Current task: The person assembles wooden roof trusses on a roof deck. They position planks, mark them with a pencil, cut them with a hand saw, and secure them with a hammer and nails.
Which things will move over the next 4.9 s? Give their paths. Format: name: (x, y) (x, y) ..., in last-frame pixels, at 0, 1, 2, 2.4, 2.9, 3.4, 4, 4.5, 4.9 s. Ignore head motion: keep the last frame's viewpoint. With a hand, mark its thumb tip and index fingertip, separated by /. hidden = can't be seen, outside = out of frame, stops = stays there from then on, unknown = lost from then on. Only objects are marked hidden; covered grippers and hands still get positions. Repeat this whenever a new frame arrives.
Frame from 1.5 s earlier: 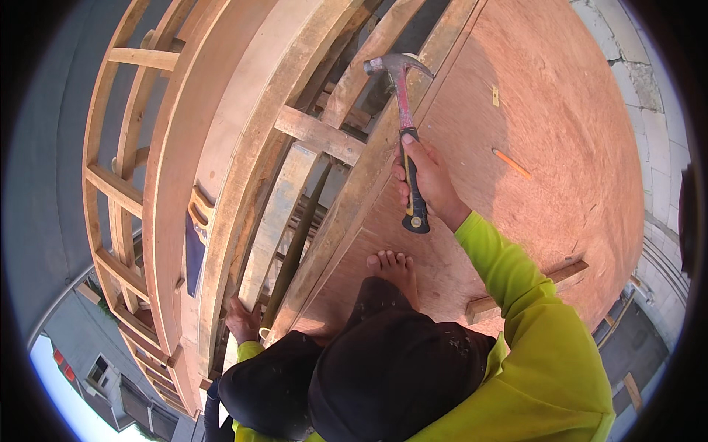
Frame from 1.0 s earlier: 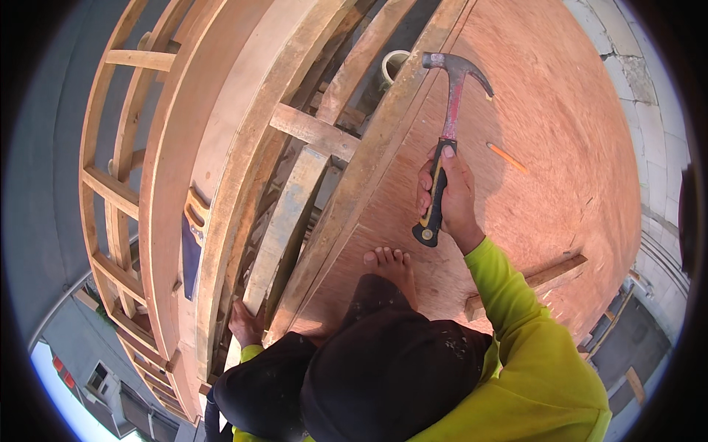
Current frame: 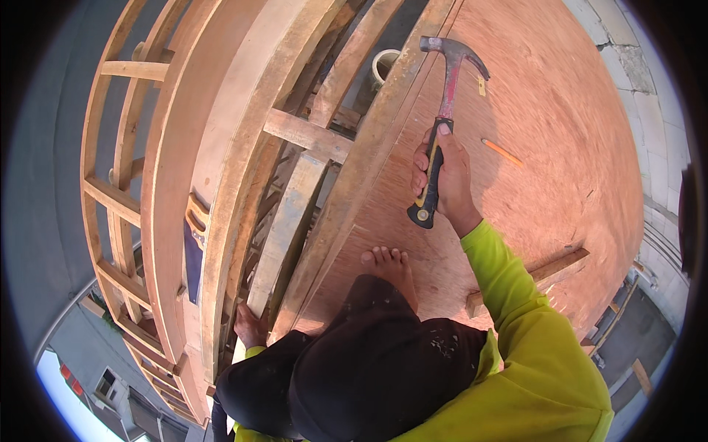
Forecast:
claw hammer with red neck and black-yellow grip: (444, 119) (454, 181) (381, 220) (479, 172) (374, 246) (394, 262) (322, 244) (345, 256) (334, 251)
long pale wooden plank with blue-grey stains: (272, 256) (270, 263) (272, 279) (275, 273) (262, 267) (261, 266) (261, 267) (255, 268) (262, 269)
left hand: (267, 310)/(246, 302) (269, 306)/(249, 298) (273, 304)/(255, 282) (276, 299)/(258, 280) (267, 302)/(248, 285) (263, 301)/(243, 284) (262, 303)/(243, 286) (258, 308)/(239, 291) (261, 309)/(243, 294)
right hand: (430, 131)/(419, 151) (399, 205)/(401, 192) (376, 219)/(373, 233) (468, 177)/(460, 184) (352, 255)/(349, 260) (363, 252)/(357, 258) (334, 256)/(330, 263) (314, 258)/(311, 263) (309, 262)/(311, 259)

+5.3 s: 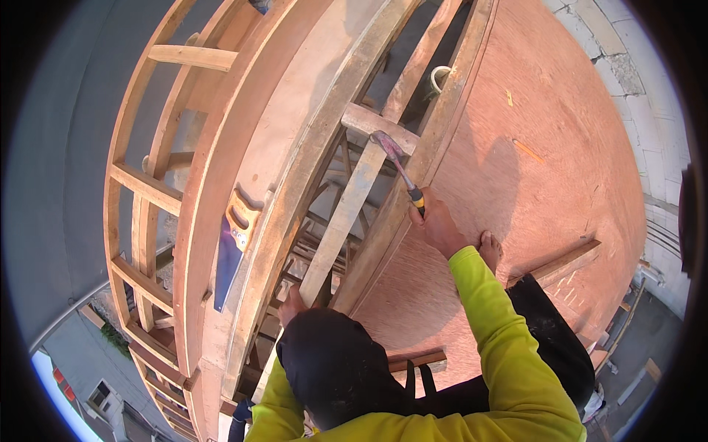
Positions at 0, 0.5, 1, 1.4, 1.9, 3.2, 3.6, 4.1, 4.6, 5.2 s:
claw hammer with red neck and black-yellow grip: (409, 186) (415, 165) (459, 166) (450, 177) (419, 180) (418, 171) (549, 293) (478, 323) (484, 350) outside
long pale wooden plank with blue-grey stains: (317, 271) (317, 269) (320, 271) (324, 270) (322, 270) (317, 268) (323, 251) (320, 254) (352, 279) (352, 279)
left hand: (316, 301)/(296, 285) (319, 300)/(301, 285) (322, 297)/(304, 283) (321, 294)/(305, 280) (323, 295)/(305, 281) (316, 295)/(299, 281) (308, 281)/(293, 267) (286, 268)/(277, 251) (271, 239)/(266, 226) outside
right hand: (409, 205)/(411, 196) (419, 193)/(424, 189) (421, 191)/(428, 187) (418, 195)/(424, 196) (415, 199)/(423, 198) (420, 194)/(429, 189) (541, 313)/(546, 306) (471, 340)/(482, 334) (481, 365)/(478, 361) outside

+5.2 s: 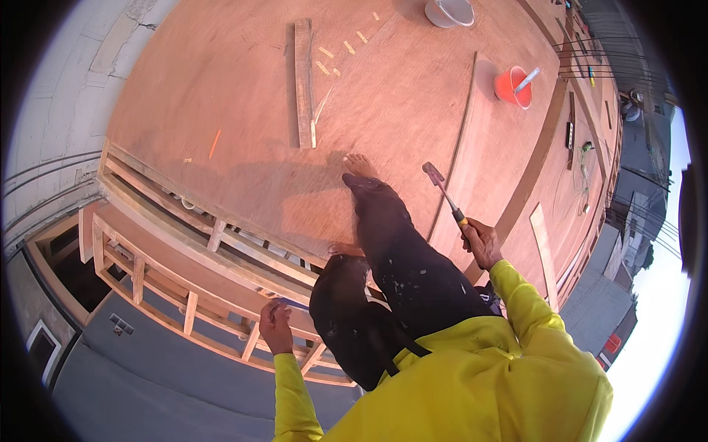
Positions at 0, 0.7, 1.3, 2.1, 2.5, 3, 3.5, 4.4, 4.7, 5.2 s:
claw hammer with red neck and black-yellow grip: (456, 211) (368, 210) (380, 183) (381, 223) (388, 234) (369, 201) (293, 249) (256, 225) (253, 232) (267, 238)
orange plastic bucket of nails: (513, 87) (513, 87) (507, 86) (403, 91) (399, 85) stops
long pale wooden plank with blue-grey stains: (277, 263) (277, 263) (277, 263) (277, 263) (277, 263) (277, 263) (277, 263) (257, 268) (260, 267) (263, 264)
left hand: (283, 305)/(279, 297) (356, 187)/(358, 187) (375, 173)/(376, 179) (372, 211)/(375, 211) (379, 222)/(382, 222) (376, 196)/(368, 189) (287, 248)/(283, 242) (278, 271)/(277, 275) (290, 266)/(280, 277) (295, 262)/(289, 270)
right hand: (464, 224)/(459, 230) (494, 129)/(494, 126) (503, 100)/(504, 99) (393, 106)/(392, 103) (386, 95)/(389, 96) (390, 169)/(388, 170) (310, 260)/(308, 245) (257, 230)/(263, 230) (254, 241)/(259, 241) (264, 247)/(268, 247)

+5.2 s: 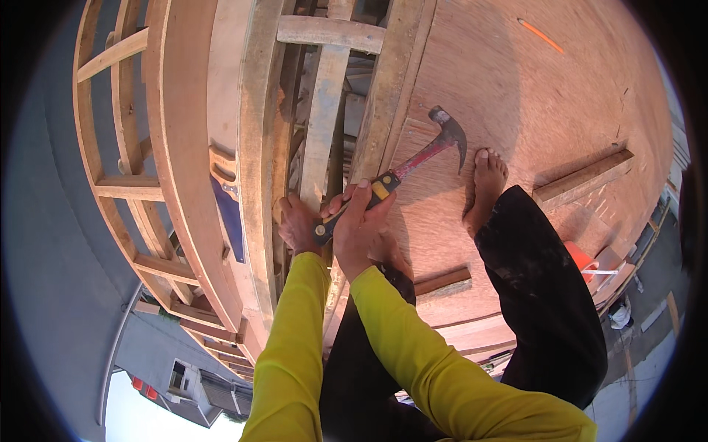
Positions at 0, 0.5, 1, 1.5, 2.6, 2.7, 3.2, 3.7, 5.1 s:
claw hammer with red neck and black-yellow grip: (391, 179) (359, 176) (444, 48) (448, 75) (438, 6) (428, 17) outside (428, 15) outside
steel nail: hidden hidden (305, 125) (317, 20) (328, 25) (331, 24) (324, 22) (333, 29) (333, 29)
long pale wooden plank with blue-grey stains: (313, 182) (311, 186) (379, 72) (379, 72) (379, 72) (379, 72) (379, 72) (379, 72) (296, 187)
left hand: (316, 207)/(297, 203) (321, 205)/(297, 204) (300, 133)/(307, 126) (323, 26)/(322, 24) (329, 28)/(325, 23) (333, 27)/(328, 21) (330, 25)/(324, 20) (333, 39)/(307, 28) (338, 121)/(309, 120)
right hand: (365, 179)/(363, 183) (340, 191)/(343, 196) (450, 72)/(452, 72) (446, 98)/(445, 85) (431, 26)/outside (431, 35)/(422, 6) (429, 15)/outside (427, 31)/(421, 3) outside

